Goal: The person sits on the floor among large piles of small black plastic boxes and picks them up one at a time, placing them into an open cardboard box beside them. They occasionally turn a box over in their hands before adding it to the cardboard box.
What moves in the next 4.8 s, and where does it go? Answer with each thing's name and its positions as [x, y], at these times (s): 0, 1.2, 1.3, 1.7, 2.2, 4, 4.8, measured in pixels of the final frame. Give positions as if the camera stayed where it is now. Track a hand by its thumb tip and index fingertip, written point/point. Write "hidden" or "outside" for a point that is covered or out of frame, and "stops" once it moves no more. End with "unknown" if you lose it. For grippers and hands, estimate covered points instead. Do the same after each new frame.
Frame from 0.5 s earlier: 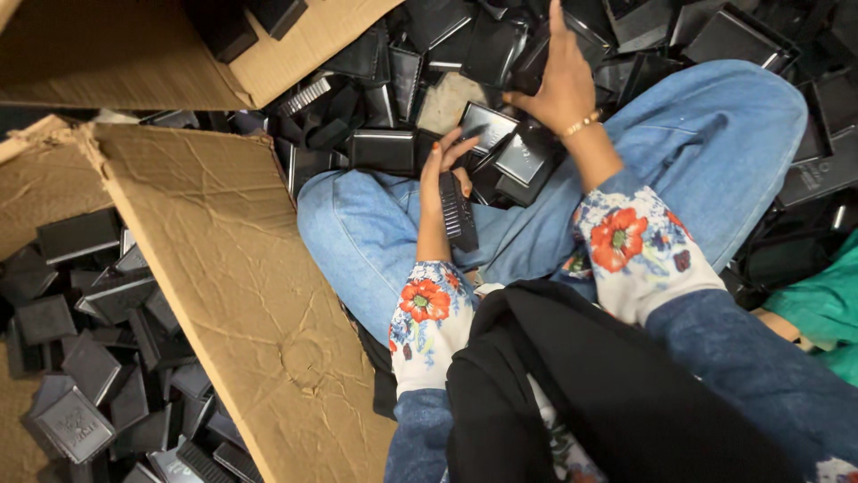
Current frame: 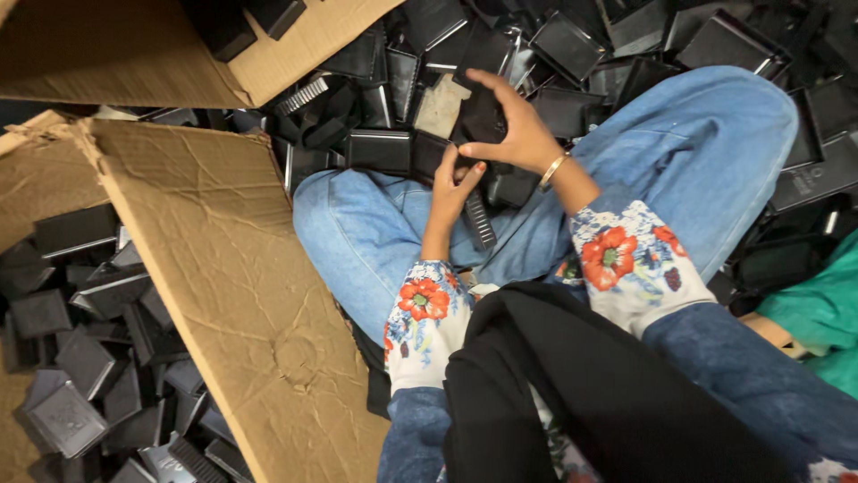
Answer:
black ribbed plastic box: [483, 115] [463, 138] [471, 138] [496, 153] [516, 144] hidden hidden
left hand: [482, 158]/[467, 133] [464, 151]/[462, 127] [477, 161]/[459, 124] [490, 190]/[461, 127] [486, 186]/[478, 141] [430, 133]/[436, 121] [480, 160]/[462, 130]
right hand: [469, 149]/[476, 71] [475, 123]/[467, 94] [487, 109]/[460, 105] [492, 100]/[470, 130] [551, 73]/[530, 109] [544, 81]/outside [508, 123]/[495, 86]

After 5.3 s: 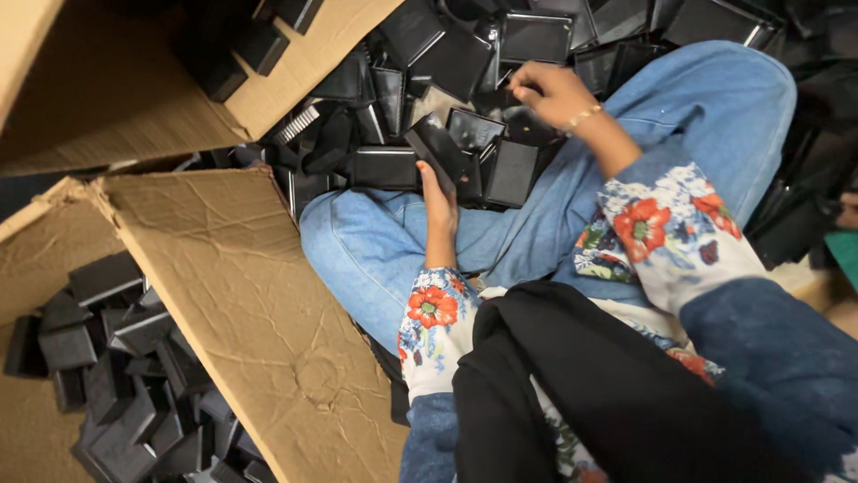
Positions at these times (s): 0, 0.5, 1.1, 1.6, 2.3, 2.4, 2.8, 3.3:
small black plastic box: [438, 150] [464, 154] [474, 152] [479, 163] [486, 163] [486, 154] [480, 164] [507, 183]
left hand: [419, 154]/[434, 137] [472, 171]/[465, 140] [482, 173]/[473, 143] [479, 177]/[474, 148] [483, 166]/[473, 140] [467, 158]/[464, 140] [465, 157]/[474, 138] [496, 179]/[506, 165]
right hand: [512, 101]/[513, 94] [464, 138]/[472, 96] [464, 145]/[465, 115] [471, 151]/[468, 121] [480, 140]/[474, 116] [483, 127]/[475, 107] [467, 151]/[472, 119] [481, 149]/[483, 153]

